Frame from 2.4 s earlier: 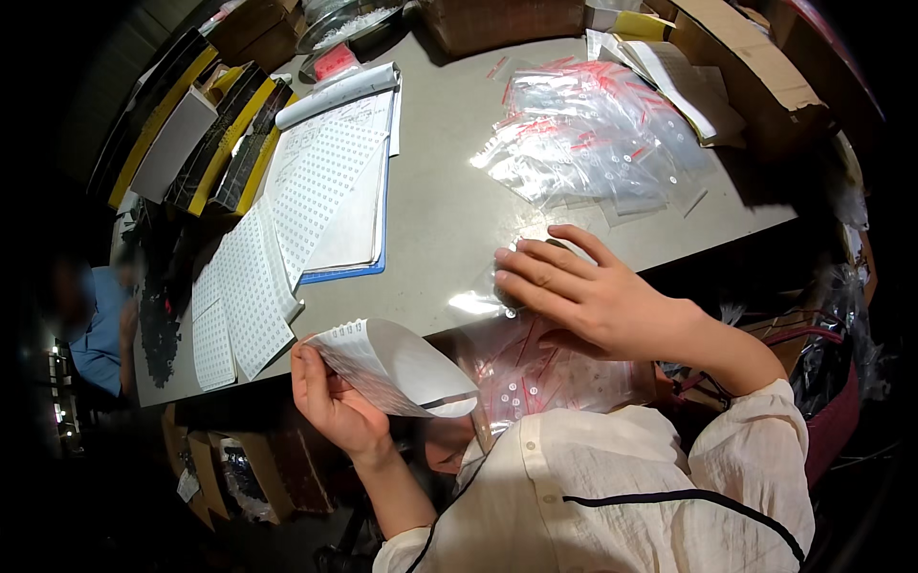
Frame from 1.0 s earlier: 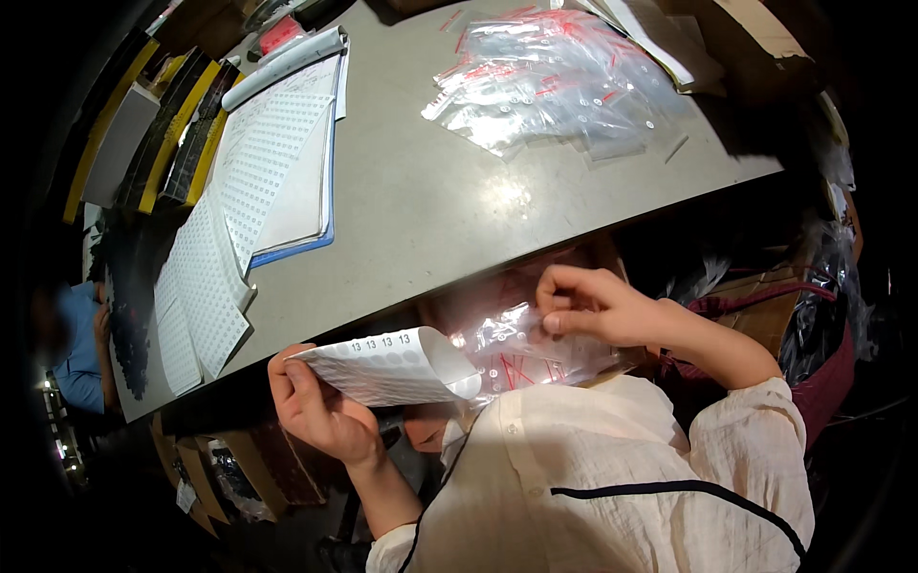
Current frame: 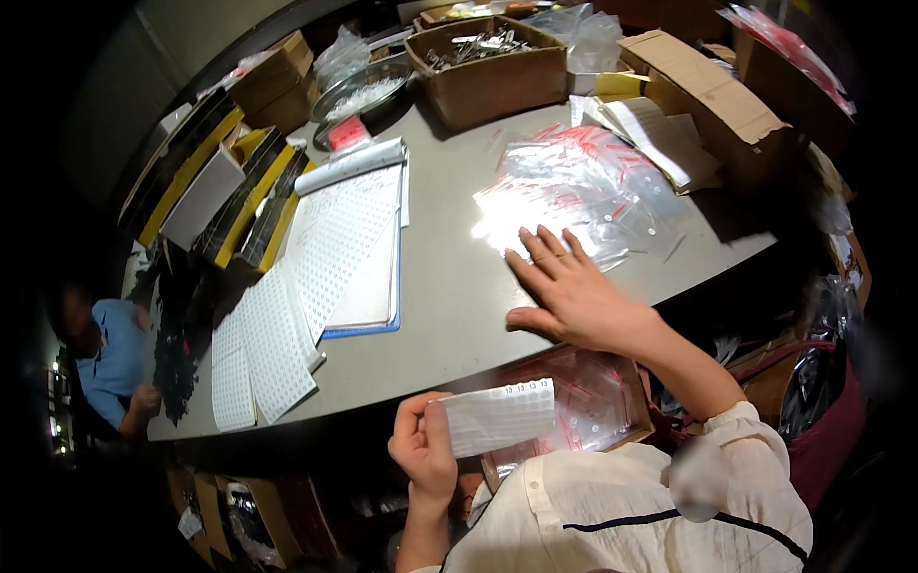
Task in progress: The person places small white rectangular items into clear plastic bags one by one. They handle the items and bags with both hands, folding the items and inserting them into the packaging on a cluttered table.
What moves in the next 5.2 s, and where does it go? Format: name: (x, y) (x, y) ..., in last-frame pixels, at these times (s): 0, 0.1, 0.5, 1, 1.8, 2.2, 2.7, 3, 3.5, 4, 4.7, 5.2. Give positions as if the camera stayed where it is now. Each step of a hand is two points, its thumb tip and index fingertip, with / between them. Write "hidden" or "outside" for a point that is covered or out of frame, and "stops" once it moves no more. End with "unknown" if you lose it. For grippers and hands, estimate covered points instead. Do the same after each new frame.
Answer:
white sheet of number stickers: (496, 418) (500, 413) (491, 420) (511, 412) (516, 415) (539, 415) (515, 416) (517, 424) (530, 409) (534, 410) (467, 415) (474, 411)
pile of clear zip bags: (577, 193) (577, 193) (568, 199) (552, 192) (550, 194) (526, 190) (479, 198) (484, 208) stops
left hand: (432, 405)/(442, 400) (436, 405)/(445, 400) (429, 408)/(436, 404) (448, 396)/(458, 396) (451, 401)/(452, 391) (461, 391)/(468, 387) (439, 398)/(444, 393) (444, 403)/(449, 397) (481, 394)/(485, 385) (516, 399)/(514, 385) (433, 409)/(435, 400) (437, 403)/(440, 397)
right hand: (515, 320)/(518, 251) (510, 316)/(513, 246) (621, 251)/(633, 183) (603, 180)/(618, 151) (603, 186)/(624, 171) (534, 197)/(571, 156) (459, 245)/(471, 181) (493, 343)/(464, 285) (571, 386)/(567, 361) (566, 381)/(556, 371) (549, 324)/(553, 291) (540, 283)/(546, 264)

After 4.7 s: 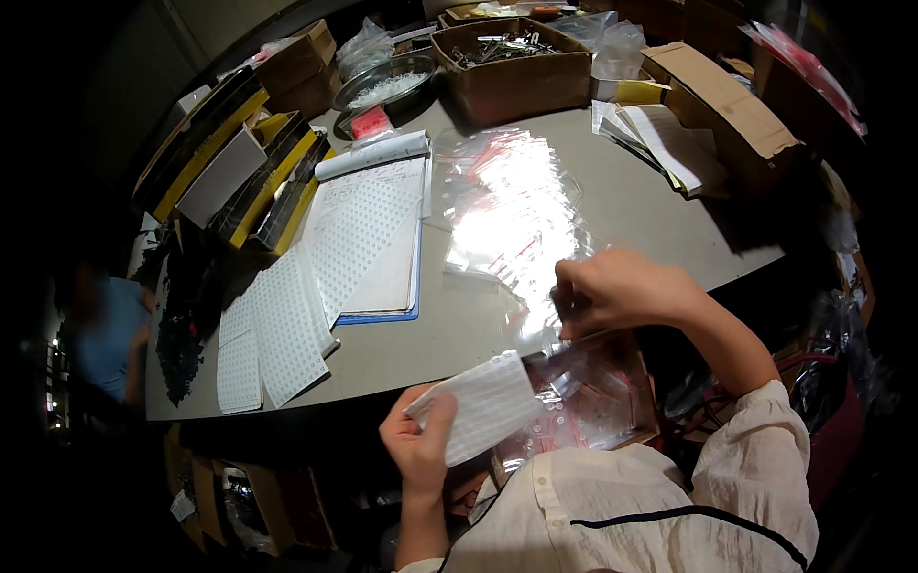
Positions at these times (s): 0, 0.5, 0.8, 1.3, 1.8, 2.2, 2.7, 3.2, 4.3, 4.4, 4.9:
white sheet of number stickers: (480, 407) (489, 403) (481, 408) (527, 407) (517, 405) (484, 409) (514, 401) (507, 401) (565, 407) (545, 403) (528, 403)
small clear zip bag: hidden (541, 280) (579, 331) hidden hidden hidden hidden hidden hidden hidden hidden
small clear zip bag: hidden hidden hidden (564, 288) (554, 288) (571, 326) hidden hidden hidden hidden hidden
left hand: (447, 398)/(449, 390) (453, 392)/(455, 387) (443, 397)/(445, 390) (500, 401)/(499, 391) (491, 391)/(492, 385) (452, 396)/(453, 390) (478, 390)/(477, 377) (467, 389)/(467, 381) (522, 389)/(528, 366) (497, 389)/(502, 369) (486, 397)/(485, 381)
right hand: (566, 321)/(571, 289) (559, 280)/(566, 262) (592, 313)/(612, 278) (576, 369)/(561, 354) (576, 310)/(571, 296) (585, 304)/(596, 274) (556, 256)/(559, 241) (598, 362)/(615, 316) (581, 270)/(593, 254) (591, 282)/(608, 258) (574, 385)/(570, 362)

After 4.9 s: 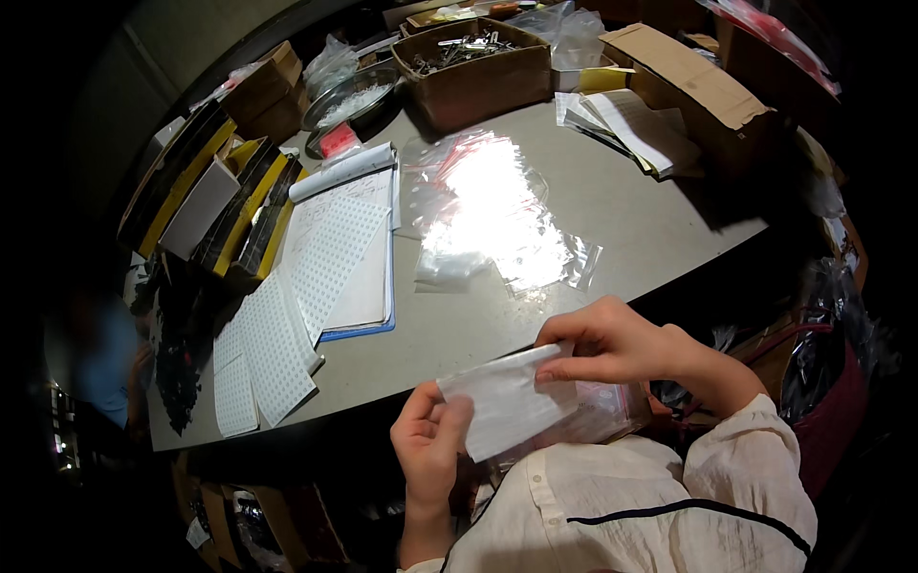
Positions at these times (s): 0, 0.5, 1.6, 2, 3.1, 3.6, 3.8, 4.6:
white sheet of number stickers: (508, 403) (530, 397) (521, 401) (495, 410) (516, 409) (509, 410) (519, 409) (503, 405)
small clear zip bag: hidden hidden (522, 274) (541, 332) hidden hidden hidden hidden
small clear zip bag: hidden hidden hidden hidden (571, 278) (571, 278) (571, 278) (556, 302)
left hand: (466, 401)/(464, 385) (517, 410)/(502, 373) (489, 382)/(487, 376) (454, 392)/(455, 386) (474, 399)/(476, 390) (473, 396)/(477, 388) (473, 393)/(478, 386) (458, 393)/(460, 384)
right hand: (551, 381)/(547, 359) (550, 378)/(546, 358) (544, 255)/(546, 244) (559, 316)/(577, 279) (546, 385)/(532, 371) (555, 388)/(537, 372) (544, 379)/(533, 373) (568, 278)/(576, 257)

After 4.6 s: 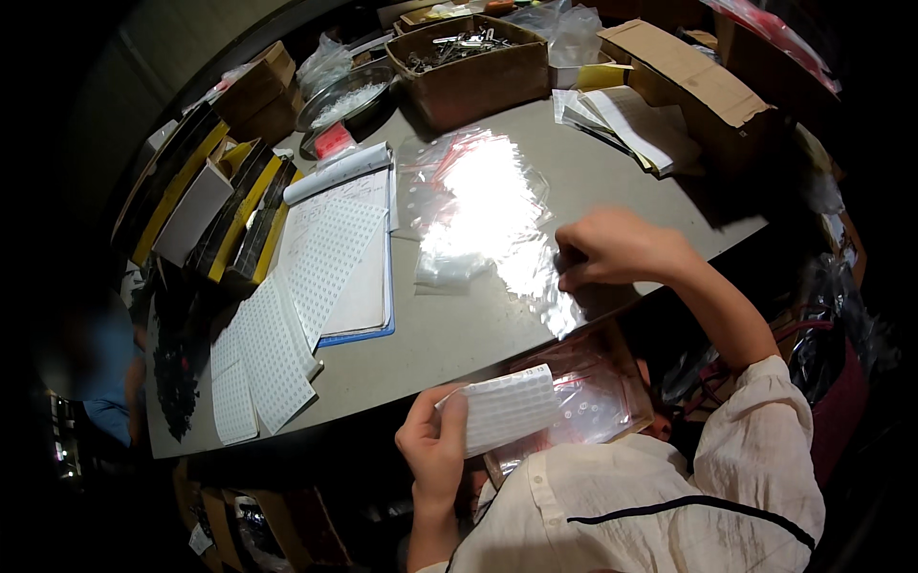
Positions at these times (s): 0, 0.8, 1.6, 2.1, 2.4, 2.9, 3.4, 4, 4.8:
white sheet of number stickers: (506, 408) (527, 413) (524, 415) (518, 374) (517, 377) (463, 384) (493, 420) (502, 415) (538, 408)
small clear zip bag: hidden (529, 265) (529, 265) (502, 271) (524, 284) (549, 358) hidden hidden hidden
small clear zip bag: hidden hidden hidden hidden hidden hidden (520, 296) (546, 337) hidden
left hand: (461, 397)/(462, 388) (473, 404)/(475, 391) (490, 373)/(494, 374) (467, 344)/(471, 352) (468, 347)/(474, 352) (392, 359)/(407, 355) (425, 388)/(441, 384) (442, 396)/(447, 387) (495, 387)/(493, 387)
right hand: (570, 278)/(578, 257) (593, 316)/(603, 288) (536, 381)/(528, 372) (526, 255)/(533, 255) (544, 272)/(547, 267) (541, 291)/(537, 250) (569, 324)/(558, 309) (560, 317)/(566, 277) (575, 370)/(546, 345)

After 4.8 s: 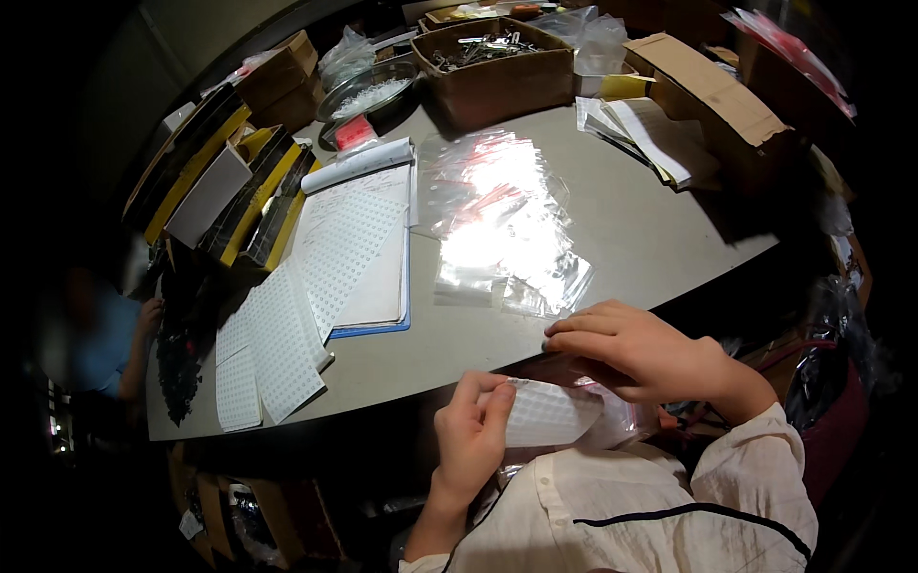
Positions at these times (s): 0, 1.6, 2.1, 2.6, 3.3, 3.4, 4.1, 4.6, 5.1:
white sheet of number stickers: (548, 411) (518, 435) (513, 435) (496, 430) (531, 405) (533, 405) (493, 396) (467, 400) (451, 404)
small clear zip bag: (552, 284) (573, 309) hidden hidden hidden hidden hidden hidden hidden
small clear zip bag: hidden hidden hidden hidden hidden hidden (528, 288) (544, 303) hidden
left hand: (507, 388)/(505, 388) (458, 404)/(467, 406) (451, 404)/(460, 406) (426, 408)/(435, 404) (499, 405)/(491, 403) (503, 404)/(495, 404) (461, 395)/(448, 373) (428, 404)/(416, 378) (411, 410)/(399, 385)
right hand: (587, 375)/(560, 349) (582, 293)/(591, 269) (577, 280)/(574, 262) (587, 353)/(597, 322) (586, 378)/(570, 355) (577, 368)/(574, 350) (561, 324)/(555, 310) (562, 297)/(576, 280) (554, 304)/(561, 267)

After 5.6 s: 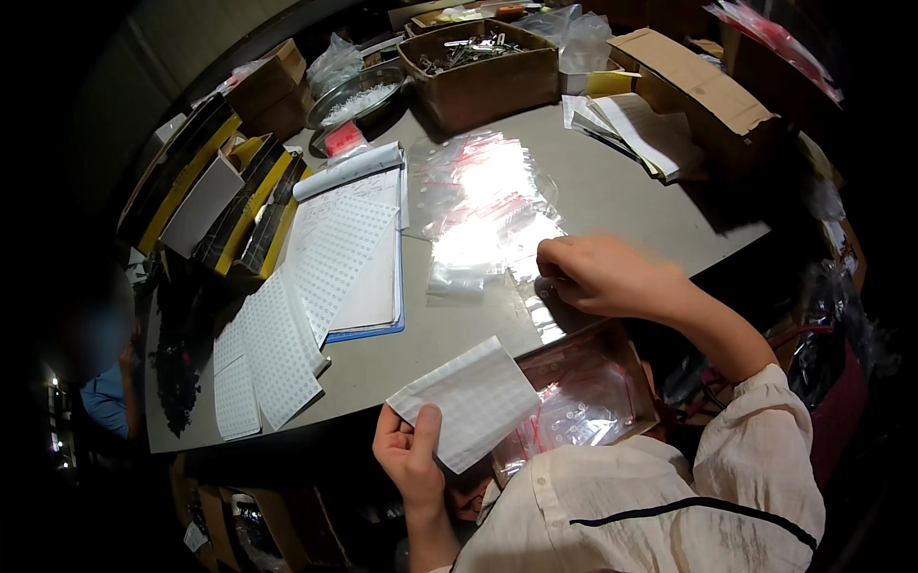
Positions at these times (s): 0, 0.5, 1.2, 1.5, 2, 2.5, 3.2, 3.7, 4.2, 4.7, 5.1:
white sheet of number stickers: (469, 403) (486, 406) (527, 400) (537, 416) (526, 403) (498, 404) (491, 409) (508, 409) (522, 406) (521, 410) (512, 398)
small clear zip bag: hidden hidden hidden hidden hidden (543, 291) (569, 356) hidden hidden hidden hidden
small clear zip bag: hidden hidden hidden hidden hidden hidden (530, 266) (549, 315) hidden hidden hidden
left hand: (429, 407)/(416, 382) (445, 411)/(431, 383) (517, 412)/(492, 377) (503, 398)/(497, 390) (491, 382)/(485, 379) (459, 389)/(456, 388) (448, 401)/(446, 395) (464, 400)/(466, 396) (477, 403)/(477, 395) (487, 399)/(487, 394) (469, 386)/(470, 385)
right hand: (563, 284)/(557, 270) (566, 354)/(571, 313) (569, 374)/(552, 354) (561, 392)/(554, 369) (557, 381)/(546, 372) (571, 313)/(569, 303) (554, 276)/(556, 252) (581, 297)/(566, 282) (586, 340)/(586, 316) (571, 376)/(553, 362) (568, 273)/(563, 259)

